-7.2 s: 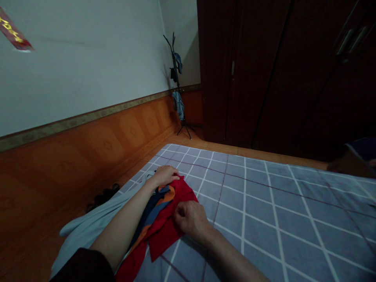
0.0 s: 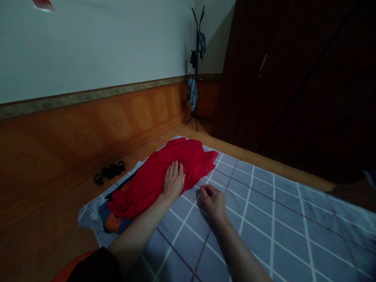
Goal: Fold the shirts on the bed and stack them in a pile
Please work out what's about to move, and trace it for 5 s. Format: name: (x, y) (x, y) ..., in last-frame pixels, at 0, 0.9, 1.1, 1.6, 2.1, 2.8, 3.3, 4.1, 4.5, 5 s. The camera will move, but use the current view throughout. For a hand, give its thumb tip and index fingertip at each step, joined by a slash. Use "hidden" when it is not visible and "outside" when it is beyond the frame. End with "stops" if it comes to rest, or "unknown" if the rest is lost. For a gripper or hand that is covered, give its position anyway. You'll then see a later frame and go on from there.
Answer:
red T-shirt with printed graphic: (162, 174) (163, 181) (162, 180) (165, 181) (165, 179) (170, 183) (170, 184) (219, 249) (221, 250) (226, 249)
left hand: (183, 174)/(182, 164) (180, 163)/(180, 163) (177, 160)/(178, 161) (196, 166)/(194, 168) (201, 173)/(204, 172) (190, 174)/(195, 164) (186, 163)/(190, 154) (210, 206)/(214, 198) (206, 187)/(209, 188) (226, 225)/(223, 225)

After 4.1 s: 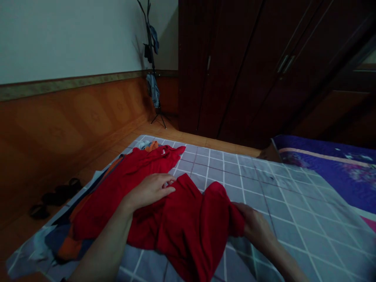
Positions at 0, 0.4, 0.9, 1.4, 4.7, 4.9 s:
red T-shirt with printed graphic: (185, 219) (187, 220) (191, 218) (179, 215) (199, 212) (199, 212)
left hand: (174, 189)/(178, 181) (172, 175)/(175, 175) (191, 200)/(189, 201) (224, 267)/(220, 265) (162, 188)/(169, 181) (173, 164)/(178, 159)
right hand: (235, 215)/(226, 207) (238, 212)/(233, 209) (255, 208)/(252, 201) (226, 233)/(217, 215) unknown

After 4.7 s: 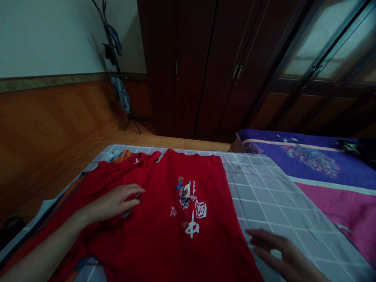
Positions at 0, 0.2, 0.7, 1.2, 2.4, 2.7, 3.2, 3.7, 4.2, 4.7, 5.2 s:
red T-shirt with printed graphic: (179, 215) (179, 215) (182, 209) (187, 200) (183, 201) (182, 203) (184, 202) (185, 203) (184, 209) stops
left hand: (137, 201)/(146, 191) (149, 171)/(154, 165) (145, 166)/(150, 164) (173, 156)/(173, 159) (155, 157)/(159, 153) (157, 155)/(157, 149) (158, 156)/(161, 148) (157, 158)/(158, 149) (173, 169)/(173, 158) (157, 200)/(159, 182) (125, 239)/(120, 214)

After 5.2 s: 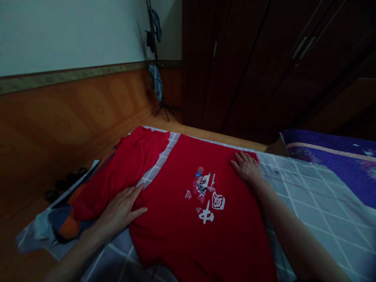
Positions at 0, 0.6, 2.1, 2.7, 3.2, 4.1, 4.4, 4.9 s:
red T-shirt with printed graphic: (201, 204) (206, 207) (196, 208) (200, 207) (199, 213) (199, 213) (199, 213) (197, 202)
left hand: (145, 207)/(144, 185) (127, 200)/(131, 190) (126, 205)/(131, 198) (147, 240)/(162, 227) (157, 226)/(163, 199) outside outside outside
right hand: (232, 162)/(236, 154) outside/(155, 259) outside/(112, 253) unknown

